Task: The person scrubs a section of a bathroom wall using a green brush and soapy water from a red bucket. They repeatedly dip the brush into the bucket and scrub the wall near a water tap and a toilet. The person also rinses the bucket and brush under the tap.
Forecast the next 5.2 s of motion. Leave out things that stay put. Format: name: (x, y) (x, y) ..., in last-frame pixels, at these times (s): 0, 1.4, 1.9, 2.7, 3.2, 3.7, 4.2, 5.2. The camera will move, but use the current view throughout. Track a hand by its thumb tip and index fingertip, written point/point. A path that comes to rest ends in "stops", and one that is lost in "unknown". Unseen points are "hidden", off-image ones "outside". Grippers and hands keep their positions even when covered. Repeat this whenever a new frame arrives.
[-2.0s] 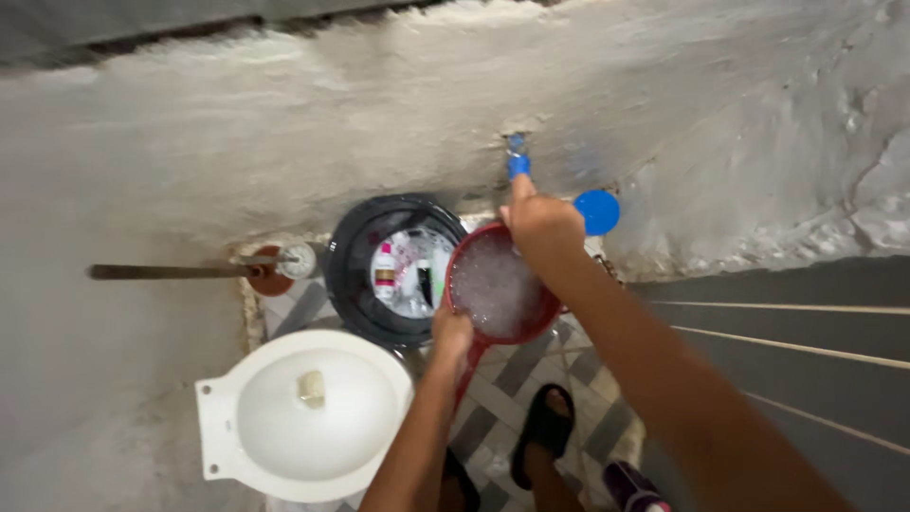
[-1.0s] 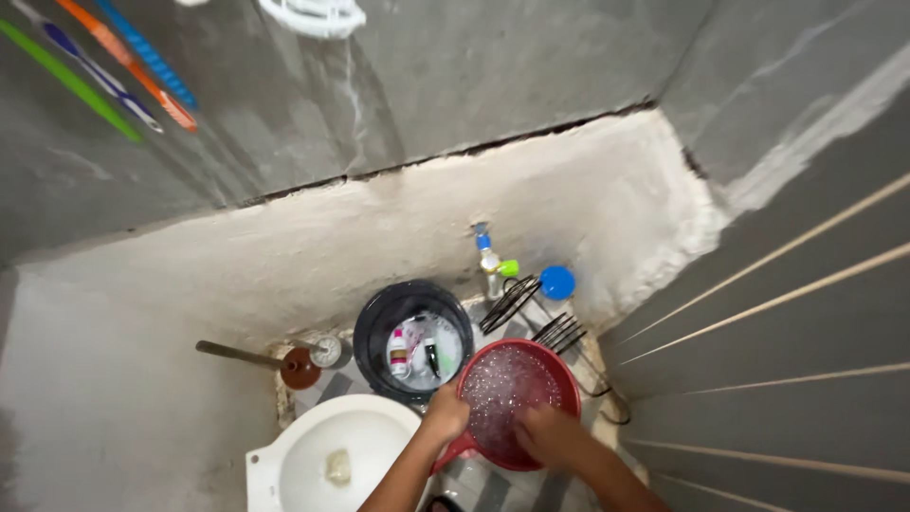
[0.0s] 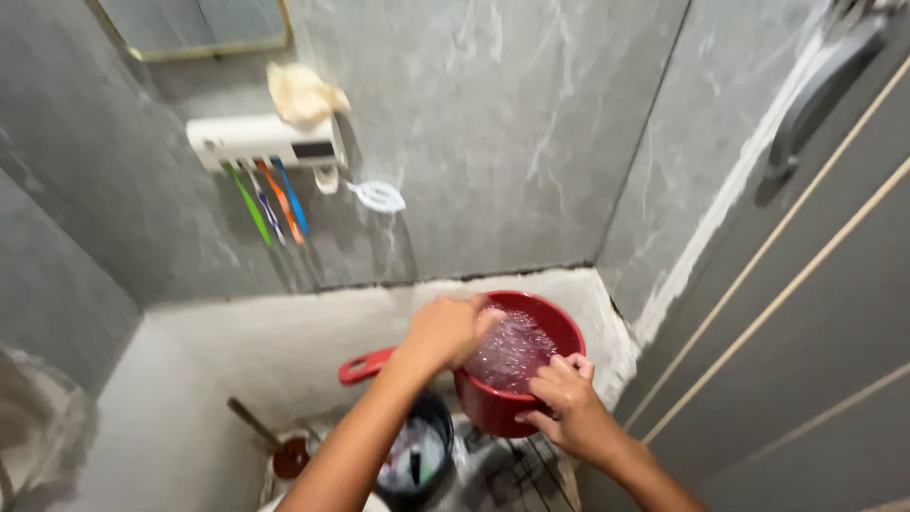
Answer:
red plastic water dipper: (518, 361) (516, 27) (523, 153) (523, 301) (564, 323) outside (577, 316) (511, 260)
left hand: (494, 316)/(478, 309) outside (448, 56)/(426, 65) (456, 152)/(439, 157) (523, 181)/(506, 175) (470, 3)/outside (507, 173)/(498, 172) (425, 244)/(414, 234)
right hand: (522, 420)/(538, 405) outside (491, 88)/(552, 87) (523, 288)/(584, 296) (546, 304)/(608, 313) outside (558, 294)/(618, 311) (492, 250)/(551, 264)

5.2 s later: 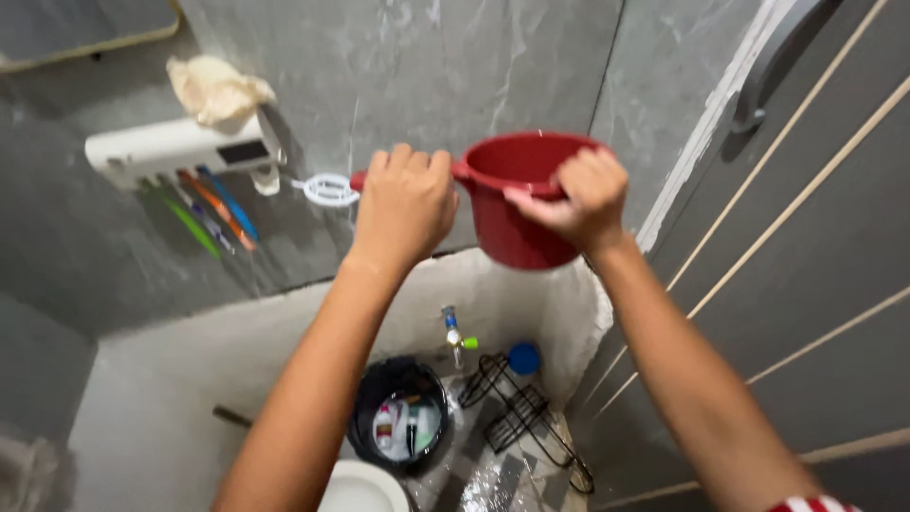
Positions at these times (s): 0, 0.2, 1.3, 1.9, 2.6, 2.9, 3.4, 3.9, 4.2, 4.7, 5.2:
red plastic water dipper: (532, 198) (528, 267) (406, 288) (387, 467) (196, 312) (267, 414) (301, 327) (383, 365) (461, 360) (482, 401) (506, 384)
water tap with green knob: (454, 336) (454, 336) (454, 336) (454, 336) (454, 336) (454, 336) (454, 336) (454, 336) (454, 336) (454, 336) (495, 282)
left hand: (448, 191)/(438, 183) (448, 230)/(439, 227) (333, 284)/(321, 286) (278, 385)/(268, 385) (66, 361)/(59, 364) (137, 382)/(127, 386) (207, 399)/(197, 404) (357, 401)/(345, 348) (432, 417)/(427, 398) (464, 436)/(461, 431) (497, 417)/(493, 417)
right hand: (512, 189)/(571, 198) (515, 267)/(569, 277) (387, 286)/(434, 281) (356, 468)/(394, 443) (129, 294)/(185, 270) (235, 413)/(280, 391) (253, 316)/(291, 296) (367, 385)/(393, 364) (462, 405)/(475, 387) (506, 351)/(514, 328) (502, 352)/(501, 345)

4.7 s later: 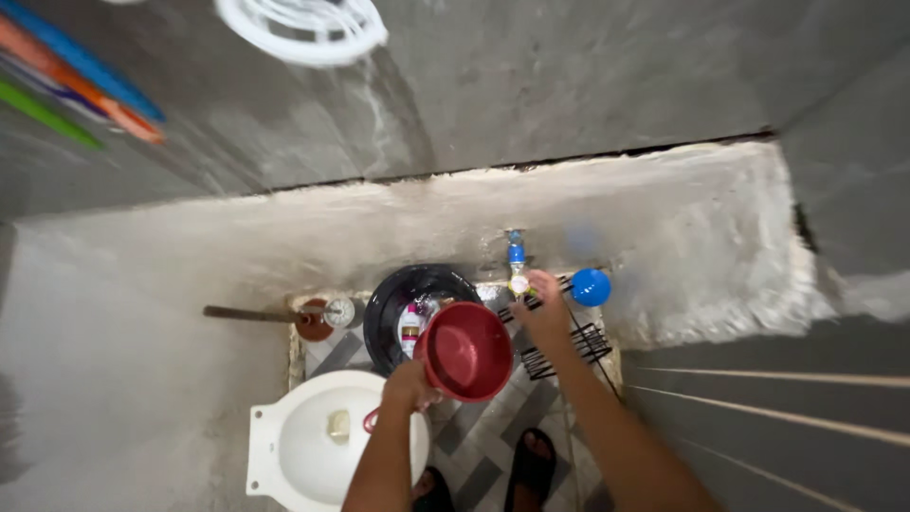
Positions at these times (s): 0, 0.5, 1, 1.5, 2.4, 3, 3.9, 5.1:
red plastic water dipper: (466, 350) (503, 327) (516, 335) (514, 340) stops
left hand: (436, 397)/(434, 385) (483, 373)/(478, 367) (485, 380)/(480, 371) (486, 385)/(477, 373) (486, 382)/(479, 367) (488, 384)/(481, 375) stops
right hand: (512, 303)/(531, 273) (506, 293)/(505, 285) stops

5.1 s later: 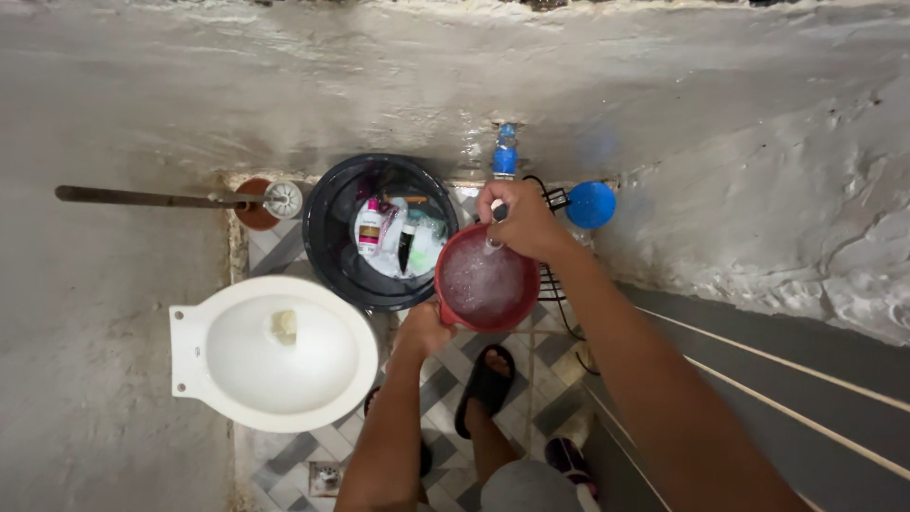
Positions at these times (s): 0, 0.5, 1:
red plastic water dipper: (488, 277) (451, 282) (327, 301)
water tap with green knob: (500, 203) (504, 190) (477, 180)
left hand: (452, 330)/(447, 314) (423, 340)/(419, 328) (290, 372)/(287, 365)
right hand: (491, 236)/(491, 219) (505, 188)/(509, 186) (391, 285)/(395, 246)

